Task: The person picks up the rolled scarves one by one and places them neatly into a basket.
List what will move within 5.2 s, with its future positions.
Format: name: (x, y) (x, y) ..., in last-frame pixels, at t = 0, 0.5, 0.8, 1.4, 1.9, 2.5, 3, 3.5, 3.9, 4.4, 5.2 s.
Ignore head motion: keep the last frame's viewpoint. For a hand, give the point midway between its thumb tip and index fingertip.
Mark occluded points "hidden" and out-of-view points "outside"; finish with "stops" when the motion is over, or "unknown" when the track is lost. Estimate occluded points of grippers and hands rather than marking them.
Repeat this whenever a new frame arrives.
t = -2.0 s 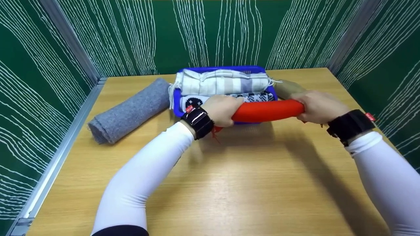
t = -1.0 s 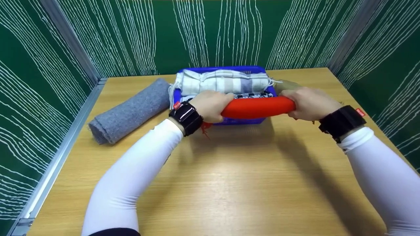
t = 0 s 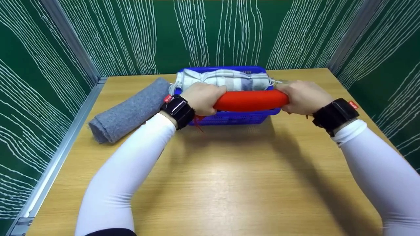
red rolled scarf: (245, 102) (242, 98) (240, 94) (238, 91) (234, 93) (230, 98) (230, 100) stops
left hand: (226, 104) (222, 100) (221, 97) (219, 93) (214, 95) (210, 101) (211, 102) (214, 102) (218, 100) (214, 97) (213, 98)
right hand: (289, 102) (283, 98) (282, 95) (279, 90) (275, 92) (269, 96) (267, 98) (265, 99) (262, 99) stops

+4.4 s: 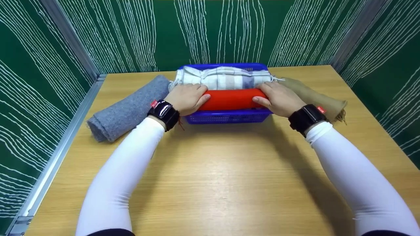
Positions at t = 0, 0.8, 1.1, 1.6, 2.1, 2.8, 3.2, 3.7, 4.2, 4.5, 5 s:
left hand: (214, 95) (214, 97) (214, 97) (215, 96) (214, 97) (216, 95) (214, 96) (220, 92) (227, 92) (231, 95) (235, 97)
right hand: (263, 94) (261, 96) (261, 96) (260, 96) (261, 96) (261, 96) (261, 97) (263, 93) (272, 86) (277, 83) (287, 82)

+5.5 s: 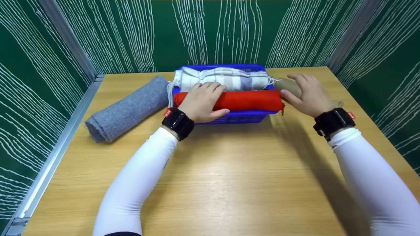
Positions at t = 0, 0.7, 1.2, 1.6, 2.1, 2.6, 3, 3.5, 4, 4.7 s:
left hand: (236, 98) (242, 99) (245, 99) (248, 101) (250, 102) (252, 102) (255, 103) (257, 104) (259, 106) (264, 107)
right hand: (292, 82) (305, 83) (315, 84) (318, 85) (322, 84) (325, 88) (325, 92) (325, 98) (325, 101) (324, 106)

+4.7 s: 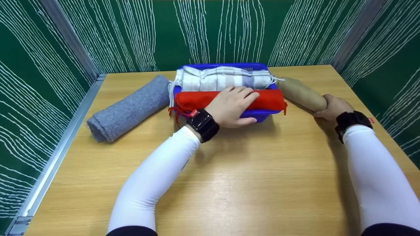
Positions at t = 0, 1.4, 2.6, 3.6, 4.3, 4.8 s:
khaki rolled scarf: (310, 98) (310, 104) (310, 109) (310, 113) (310, 115) (310, 117)
left hand: (266, 107) (283, 110) (301, 117) (309, 127) (312, 133) (313, 133)
right hand: (327, 106) (332, 111) (334, 116) (336, 118) (335, 120) (338, 122)

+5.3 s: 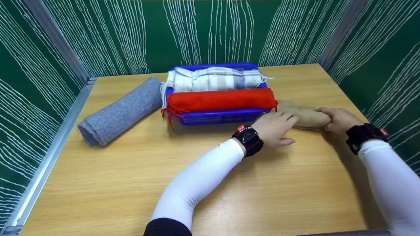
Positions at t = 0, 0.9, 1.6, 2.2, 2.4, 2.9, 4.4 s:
khaki rolled scarf: (300, 115) (300, 119) (300, 121) (299, 124) stops
left hand: (304, 129) (298, 127) (294, 125) (293, 126) (291, 127) (290, 128) (286, 127)
right hand: (328, 119) (326, 120) (325, 122) (322, 126) (320, 126) stops

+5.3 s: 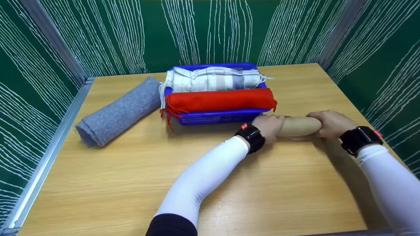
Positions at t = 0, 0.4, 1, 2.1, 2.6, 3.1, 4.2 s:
khaki rolled scarf: (297, 127) (298, 126) (300, 124) (304, 122) (306, 120) (307, 118) (309, 112)
left hand: (285, 128) (286, 128) (287, 128) (290, 126) (292, 125) (293, 123) (293, 116)
right hand: (318, 127) (318, 126) (322, 122) (322, 120) (325, 116) (328, 113) (330, 107)

